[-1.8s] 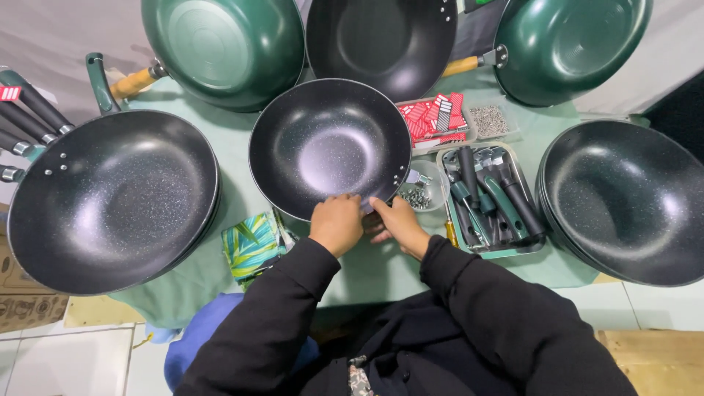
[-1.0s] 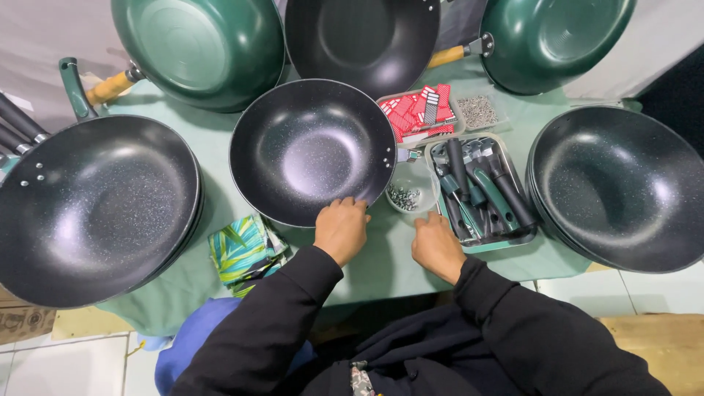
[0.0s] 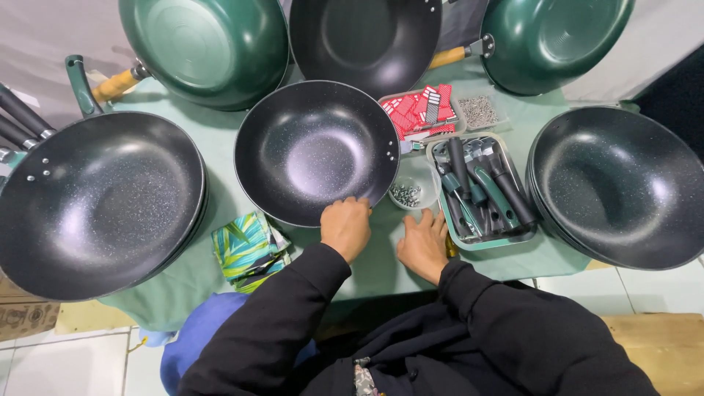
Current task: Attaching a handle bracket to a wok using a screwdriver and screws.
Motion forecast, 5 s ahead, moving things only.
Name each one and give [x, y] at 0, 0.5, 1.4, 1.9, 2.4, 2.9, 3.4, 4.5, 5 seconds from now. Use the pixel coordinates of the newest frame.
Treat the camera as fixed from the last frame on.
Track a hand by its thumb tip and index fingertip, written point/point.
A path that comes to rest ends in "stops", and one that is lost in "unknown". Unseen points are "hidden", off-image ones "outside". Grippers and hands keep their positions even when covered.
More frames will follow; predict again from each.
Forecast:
small black speckled wok with metal bracket: [317, 153] [317, 153] [318, 154] [318, 154] [318, 154] [316, 158] [316, 187] [312, 183] [313, 183]
yellow-handled screwdriver: [450, 246] [428, 255] [385, 271] [384, 227] [348, 166] [342, 163] stops
left hand: [367, 213]/[360, 211] [373, 215]/[364, 204] [380, 218]/[374, 220] [377, 191]/[401, 214] [352, 176]/[352, 176] [340, 180]/[334, 168] stops
right hand: [405, 242]/[409, 222] [414, 239]/[411, 221] [378, 257]/[381, 247] [384, 224]/[378, 214] [418, 143]/[416, 127] [391, 150]/[396, 141] [390, 150]/[393, 149] [391, 144]/[393, 154] [389, 144]/[391, 154]

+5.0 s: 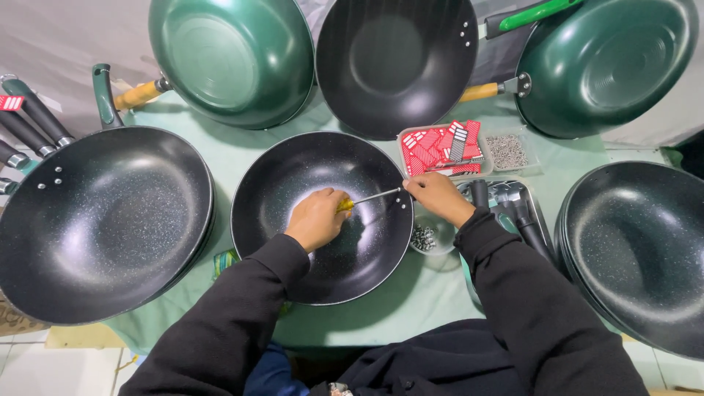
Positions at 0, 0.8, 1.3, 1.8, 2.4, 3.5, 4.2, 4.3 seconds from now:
left hand: [347, 215]/[345, 202] [340, 210]/[334, 197] [339, 208]/[333, 196] [334, 210]/[330, 194] [335, 207]/[329, 193] [337, 206]/[325, 200] stops

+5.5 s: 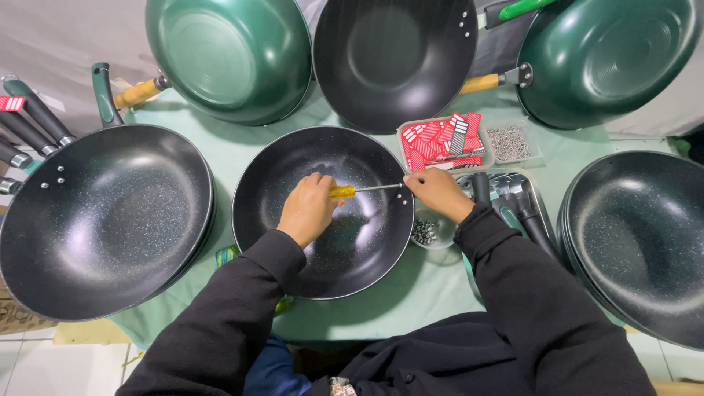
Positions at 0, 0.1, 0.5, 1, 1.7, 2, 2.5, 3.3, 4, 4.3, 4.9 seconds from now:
left hand: [338, 204]/[330, 190] [342, 201]/[328, 191] [339, 202]/[328, 192] [339, 207]/[331, 200] [339, 203]/[332, 193] [337, 202]/[332, 189] [334, 199]/[329, 185] [333, 210]/[333, 196] [339, 210]/[331, 205] [337, 211]/[332, 197] [339, 212]/[333, 197]

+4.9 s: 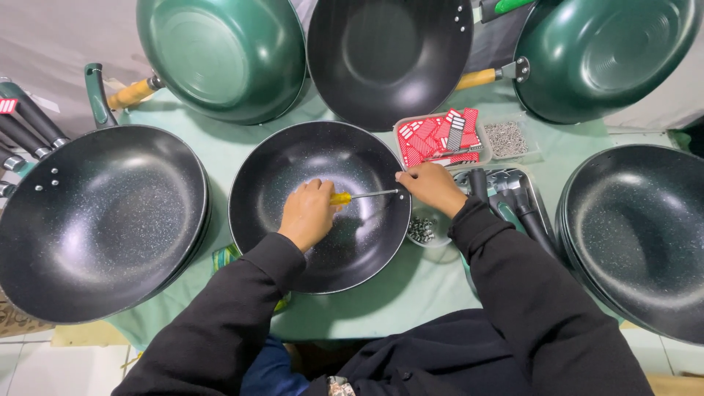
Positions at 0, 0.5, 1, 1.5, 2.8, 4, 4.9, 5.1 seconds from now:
small black speckled wok with metal bracket: [320, 207] [320, 207] [321, 189] stops
left hand: [335, 210]/[329, 196] [335, 206]/[328, 195] [338, 203]/[332, 193] [333, 201]/[328, 190] stops
right hand: [397, 177]/[411, 191] [400, 170]/[404, 185] [401, 166]/[405, 175] [397, 168]/[408, 175] [398, 170]/[406, 175] [397, 158]/[405, 170] stops

